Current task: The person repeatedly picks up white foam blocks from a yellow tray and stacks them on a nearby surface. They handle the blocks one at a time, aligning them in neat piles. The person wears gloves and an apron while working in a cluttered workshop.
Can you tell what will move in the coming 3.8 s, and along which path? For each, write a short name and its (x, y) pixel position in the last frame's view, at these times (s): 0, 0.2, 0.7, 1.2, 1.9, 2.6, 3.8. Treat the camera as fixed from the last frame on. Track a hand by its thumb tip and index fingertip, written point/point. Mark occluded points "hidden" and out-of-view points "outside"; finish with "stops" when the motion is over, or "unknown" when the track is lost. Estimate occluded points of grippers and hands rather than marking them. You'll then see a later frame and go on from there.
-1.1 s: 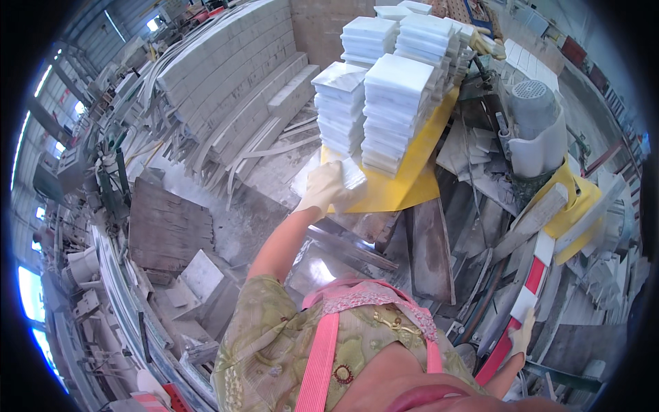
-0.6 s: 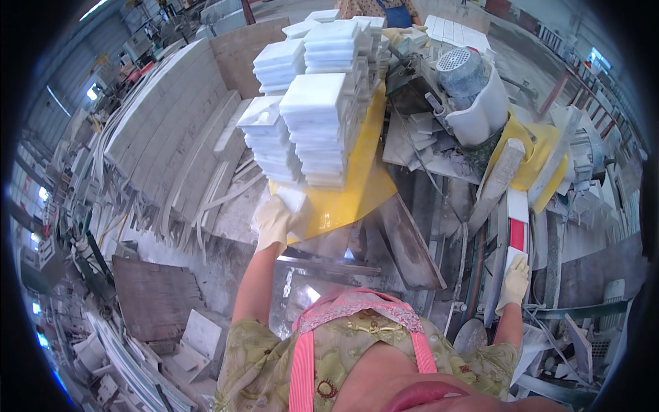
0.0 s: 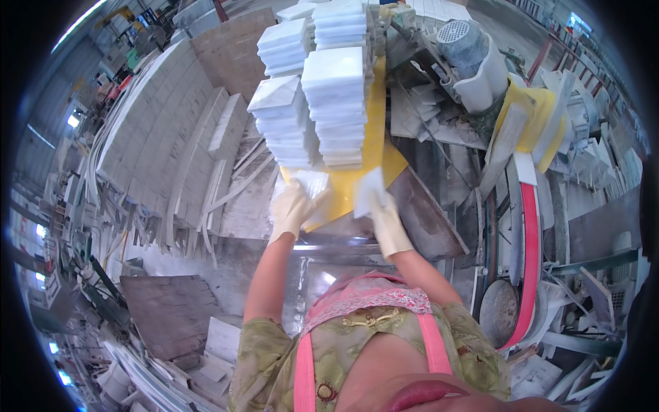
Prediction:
single white square tile: (369, 193) (345, 197) hidden hidden hidden hidden hidden
left hand: (329, 192)/(294, 189) (329, 194)/(296, 186) (333, 206)/(293, 180) (333, 208)/(290, 182) (331, 207)/(295, 181) (327, 211)/(289, 185) (305, 199)/(286, 193)
right hand: (375, 193)/(375, 189) (329, 201)/(343, 185) (322, 219)/(332, 195) (337, 198)/(334, 181) (328, 186)/(326, 184) (316, 187)/(310, 174) (339, 192)/(334, 180)

